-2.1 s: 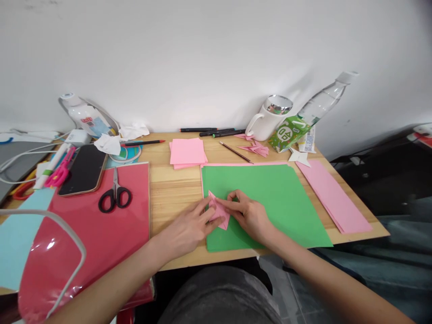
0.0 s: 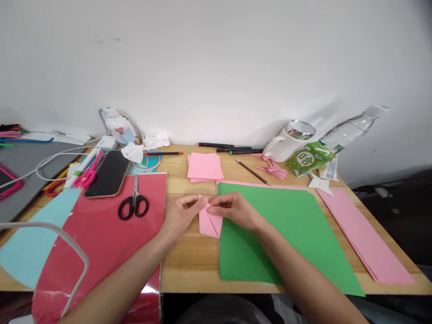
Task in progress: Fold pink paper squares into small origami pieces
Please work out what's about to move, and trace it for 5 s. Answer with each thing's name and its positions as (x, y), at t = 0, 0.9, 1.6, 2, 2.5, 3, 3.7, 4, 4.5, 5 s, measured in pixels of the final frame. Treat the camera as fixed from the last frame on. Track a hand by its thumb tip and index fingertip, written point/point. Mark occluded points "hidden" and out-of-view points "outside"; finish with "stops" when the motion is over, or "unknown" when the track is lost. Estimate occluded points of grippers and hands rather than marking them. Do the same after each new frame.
folded pink origami paper: (210, 219) (209, 223) (211, 228) (210, 220) (209, 214) (216, 227) (219, 218) (221, 223) (215, 225) (225, 229)
left hand: (211, 199)/(213, 200) (208, 198)/(201, 208) (214, 205)/(204, 215) (210, 199)/(203, 209) (208, 199)/(203, 209) (208, 212)/(208, 214) (212, 201)/(213, 204) (213, 204)/(211, 204) (210, 204)/(207, 208) (215, 208)/(212, 207)
right hand: (208, 210)/(209, 213) (208, 211)/(209, 222) (212, 210)/(218, 222) (217, 211)/(212, 217) (209, 207)/(210, 207) (204, 221)/(216, 222) (211, 213)/(214, 214) (212, 215)/(215, 221) (206, 213)/(210, 225) (210, 215)/(212, 226)

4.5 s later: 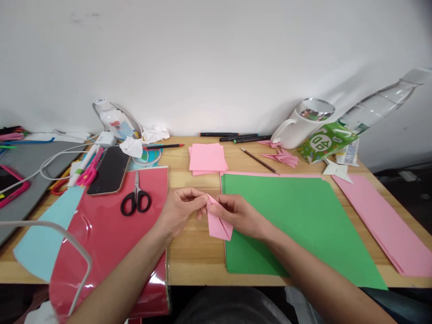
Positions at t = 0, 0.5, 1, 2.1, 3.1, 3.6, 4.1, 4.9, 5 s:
folded pink origami paper: (219, 221) (229, 224) (227, 225) (222, 223) (211, 198) (215, 190) (214, 193) (208, 206) (209, 205)
left hand: (213, 199)/(210, 203) (217, 203)/(215, 202) (215, 203)/(213, 201) (214, 195)/(209, 205) (213, 196)/(204, 206) (215, 203)/(215, 192) (205, 197)/(210, 194) (204, 195)/(211, 197) (204, 195)/(211, 198)
right hand: (208, 208)/(214, 219) (212, 210)/(216, 221) (210, 214)/(218, 222) (207, 212)/(213, 220) (210, 207)/(215, 200) (224, 188)/(216, 189) (219, 196)/(214, 193) (220, 194)/(215, 197) (218, 195)/(216, 198)

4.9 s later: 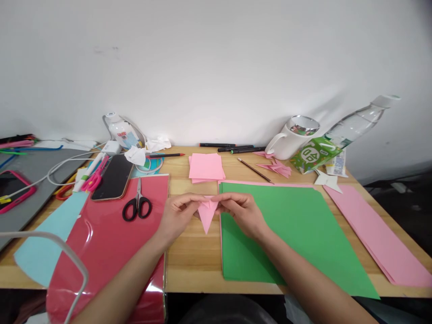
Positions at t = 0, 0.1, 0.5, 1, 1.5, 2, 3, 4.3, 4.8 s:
left hand: (203, 201)/(210, 203) (203, 201)/(210, 204) (212, 203)/(210, 201) (207, 201)/(208, 203) (207, 199)/(207, 199) (212, 204)/(210, 203) stops

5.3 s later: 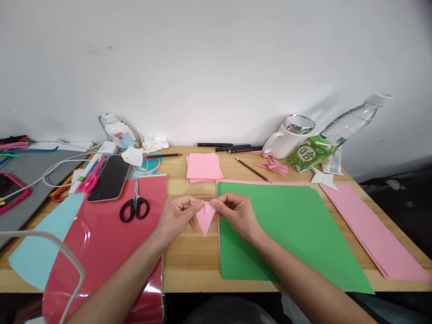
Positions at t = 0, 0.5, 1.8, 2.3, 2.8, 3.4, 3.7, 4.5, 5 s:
folded pink origami paper: (205, 216) (202, 218) (203, 203) (206, 206) (206, 202) (206, 203) (207, 204) stops
left hand: (208, 204)/(204, 213) (208, 203)/(202, 213) (205, 202)/(201, 199) (207, 205)/(205, 198) (207, 203)/(205, 197) (213, 207)/(212, 209) (215, 210)/(212, 214) (214, 208)/(210, 216) (215, 208)/(208, 217)
right hand: (210, 202)/(216, 211) (206, 210)/(209, 212) unknown

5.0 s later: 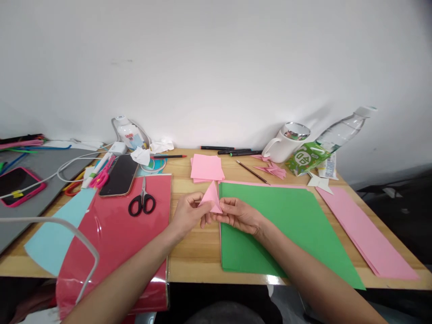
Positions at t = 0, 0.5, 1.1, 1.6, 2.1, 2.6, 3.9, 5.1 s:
left hand: (218, 202)/(211, 210) (218, 202)/(210, 209) (221, 206)/(215, 212) (223, 201)/(220, 211) (224, 205)/(223, 216) (229, 207)/(226, 220) (219, 199)/(215, 209) (218, 199)/(216, 206)
right hand: (220, 205)/(218, 209) (215, 206)/(219, 215) (219, 204)/(218, 205) (220, 199)/(215, 200) (223, 202)/(216, 203) (219, 206)/(218, 208) (217, 205)/(222, 203) (220, 205)/(219, 202)

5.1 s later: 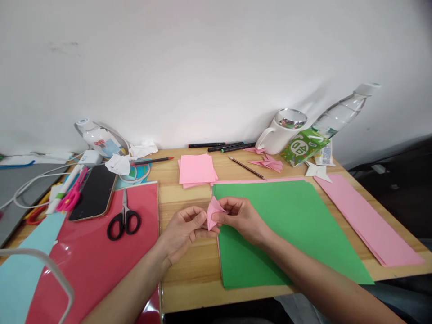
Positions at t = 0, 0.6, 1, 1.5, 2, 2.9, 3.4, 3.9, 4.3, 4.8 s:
left hand: (211, 213)/(210, 220) (217, 222)/(216, 223) (216, 222)/(215, 222) (212, 218)/(213, 219) (212, 218)/(210, 227) (214, 217)/(211, 223) (212, 212)/(213, 212) (215, 213)/(211, 210) (212, 214)/(206, 210) (207, 212)/(201, 204)
right hand: (214, 222)/(213, 214) (210, 220)/(213, 217) (211, 218)/(210, 219) (211, 217)/(210, 217) (210, 223)/(216, 214) (211, 221)/(214, 208) (213, 212)/(216, 210) (215, 212)/(210, 207) (210, 217)/(210, 210) (213, 215)/(212, 206)

